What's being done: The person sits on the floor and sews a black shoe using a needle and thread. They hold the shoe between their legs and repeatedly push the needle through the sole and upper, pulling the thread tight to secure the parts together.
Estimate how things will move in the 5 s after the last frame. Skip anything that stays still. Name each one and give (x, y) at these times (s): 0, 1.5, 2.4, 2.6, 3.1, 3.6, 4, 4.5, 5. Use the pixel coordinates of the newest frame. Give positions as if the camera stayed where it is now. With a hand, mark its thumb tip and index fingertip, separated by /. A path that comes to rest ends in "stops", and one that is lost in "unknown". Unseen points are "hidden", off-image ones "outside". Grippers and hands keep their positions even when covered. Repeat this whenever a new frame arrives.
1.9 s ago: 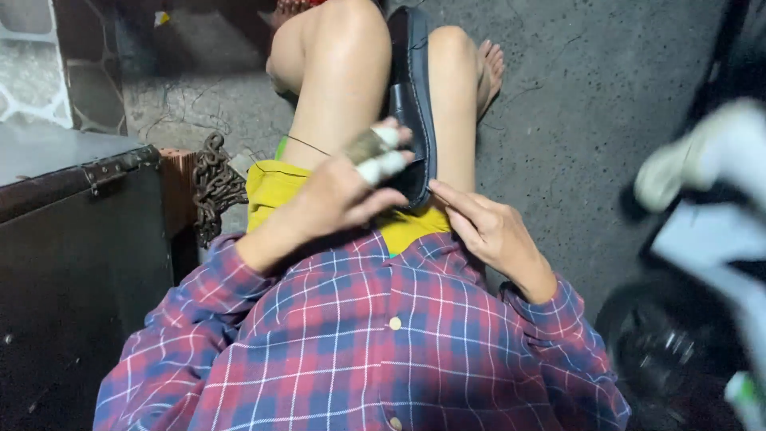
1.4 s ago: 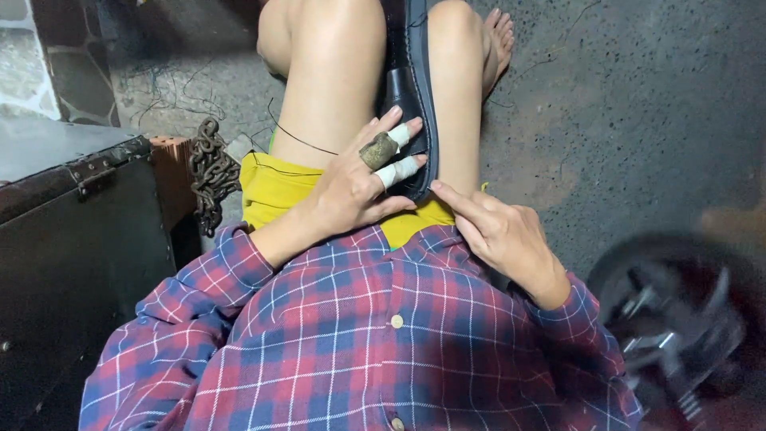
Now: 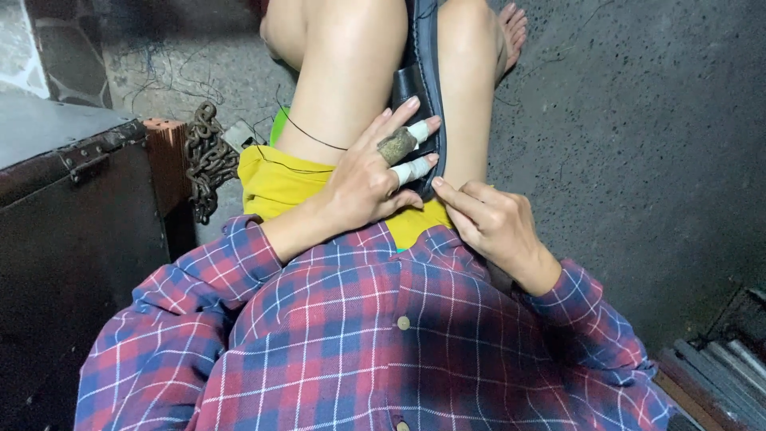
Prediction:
black slide sandal: (420, 91) (415, 102) (415, 104) (417, 104) (426, 107) (432, 110) (431, 106) (437, 143) (437, 143)
wooden-handled stitching awl: hidden (437, 205) (472, 235) (459, 248) (437, 227) (541, 253) (482, 215) (477, 205) (482, 207)
black sewing thread: (311, 138) (309, 152) (325, 183) (327, 183) (325, 181) (479, 211) (474, 198) (471, 185) (472, 189)
left hand: (426, 204)/(440, 159) (407, 201)/(413, 173) (415, 220)/(413, 212) (422, 222)/(408, 219) (409, 203)/(397, 209) (408, 206)/(428, 189) (423, 206)/(428, 198) (517, 83)/(493, 106) (493, 51)/(487, 71)
right hand: (450, 201)/(433, 190) (452, 223)/(431, 200) (434, 228)/(435, 221) (424, 240)/(422, 237) (445, 233)/(433, 221) (582, 206)/(581, 178) (450, 208)/(457, 209) stops

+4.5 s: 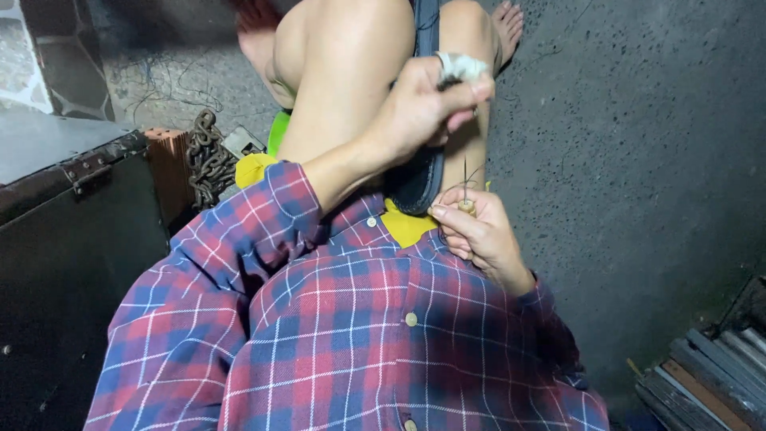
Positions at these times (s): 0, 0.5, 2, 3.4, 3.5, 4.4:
black slide sandal: (421, 150) (421, 150) (402, 98) (400, 95) (401, 93) (399, 117)
wooden-handled stitching awl: (466, 206) (469, 208) hidden hidden hidden (417, 212)
black sewing thread: (455, 187) (455, 190) (307, 129) (307, 129) (307, 129) (286, 174)
left hand: (493, 86)/(472, 109) (468, 57)/(464, 76) (413, 217)/(411, 155) (418, 207)/(419, 153) (418, 205)/(418, 152) (381, 230)/(367, 223)
right hand: (433, 210)/(441, 213) (435, 207)/(444, 212) (454, 212)/(427, 189) (454, 204)/(424, 188) (453, 203)/(424, 188) (428, 226)/(411, 214)

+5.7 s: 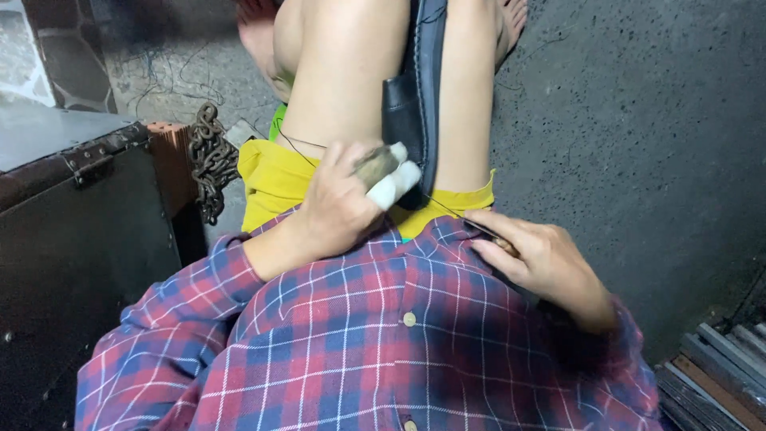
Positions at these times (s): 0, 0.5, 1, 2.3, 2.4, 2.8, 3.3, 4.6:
black slide sandal: (414, 96) (417, 104) (417, 104) (419, 69) (419, 69) (419, 69) (419, 69) (407, 91)
wooden-handled stitching awl: (503, 243) (458, 233) (431, 222) (468, 197) (467, 197) (467, 190) (488, 189) hidden
black sewing thread: (314, 145) (326, 163) (320, 160) (286, 157) (299, 141) (445, 185) (323, 136) (314, 108)
left hand: (401, 190)/(415, 171) (414, 214)/(404, 208) (405, 198)/(397, 201) (416, 118)/(418, 134) (462, 101)/(442, 116) (489, 39)/(466, 64) (419, 215)/(410, 209) (411, 212)/(417, 145)
right hand: (481, 241)/(466, 213) (425, 230)/(428, 228) (439, 230)/(428, 218) (433, 204)/(434, 203) (431, 204)/(433, 208) (430, 195)/(433, 201) (454, 193)/(448, 190) (459, 205)/(429, 188)

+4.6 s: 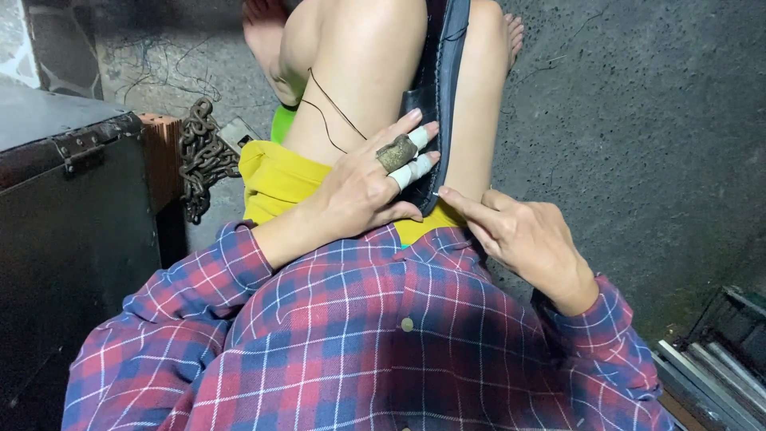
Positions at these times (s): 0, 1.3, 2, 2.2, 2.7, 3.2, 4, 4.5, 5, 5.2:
black slide sandal: (436, 103) (430, 99) (432, 110) (429, 108) (429, 109) (428, 109) (426, 111) (424, 114) (416, 105) (409, 102)
wooden-handled stitching awl: hidden hidden hidden hidden hidden (483, 222) (466, 221) (567, 255) (692, 297) (538, 199)
black sewing thread: (340, 113) (340, 113) (326, 148) (322, 143) (326, 144) (327, 146) (330, 148) (337, 155) (337, 159) (311, 133)
left hand: (426, 221)/(438, 156) (423, 217)/(435, 153) (416, 233)/(426, 225) (409, 201)/(401, 200) (419, 199)/(426, 168) (416, 189)/(419, 171) (395, 205)/(381, 210) (397, 214)/(385, 216) (419, 213)/(403, 204) (394, 181)/(390, 179)
right hand: (472, 216)/(443, 198) (443, 211)/(429, 199) (447, 216)/(432, 205) (447, 216)/(433, 204) (475, 223)/(451, 206) (490, 234)/(469, 222) (461, 219)/(458, 214) (447, 253)/(438, 260) (755, 322)/(758, 328) (512, 193)/(522, 186)

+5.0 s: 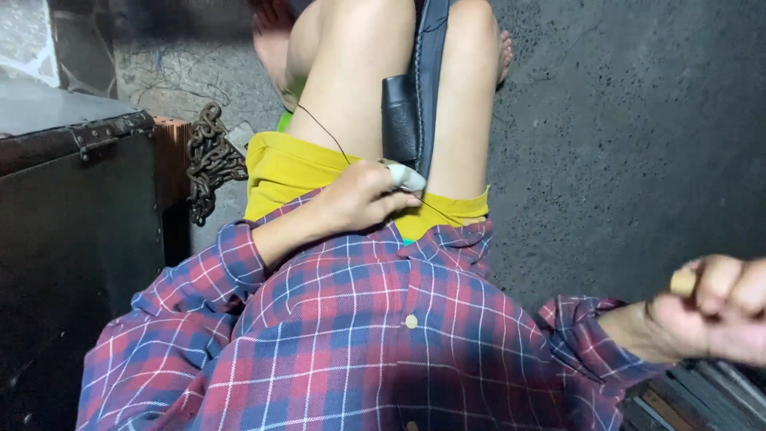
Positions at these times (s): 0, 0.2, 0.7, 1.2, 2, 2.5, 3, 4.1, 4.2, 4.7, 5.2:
black slide sandal: (414, 96) (408, 90) (404, 85) (399, 77) (395, 74) (393, 71) (391, 71) (388, 72) (388, 73) (393, 71) (401, 101)
wooden-handled stitching awl: (683, 283) (531, 189) (426, 157) (427, 153) hidden hidden hidden hidden hidden hidden hidden
black sewing thread: (337, 144) (313, 121) (324, 131) (302, 139) (286, 129) (283, 128) (290, 130) (286, 128) (287, 130) (296, 136) (343, 162)
left hand: (417, 203)/(402, 194) (392, 169)/(389, 167) (175, 109)/(155, 48) (395, 185)/(371, 156) (370, 176)/(365, 163) (372, 178)/(365, 159) (375, 176)/(360, 166) (371, 174)/(356, 171) (374, 174)/(356, 170) (382, 173)/(357, 175) (326, 167)/(299, 167)
right hand: (745, 305)/(748, 309) (507, 183)/(517, 176) (402, 163)/(406, 149) (407, 159)/(408, 141) (399, 171)/(374, 141) (404, 173)/(376, 146) (400, 171)/(376, 147) (387, 161)/(372, 142) (381, 162)/(370, 143) (379, 157)/(376, 149) (392, 184)/(392, 175)

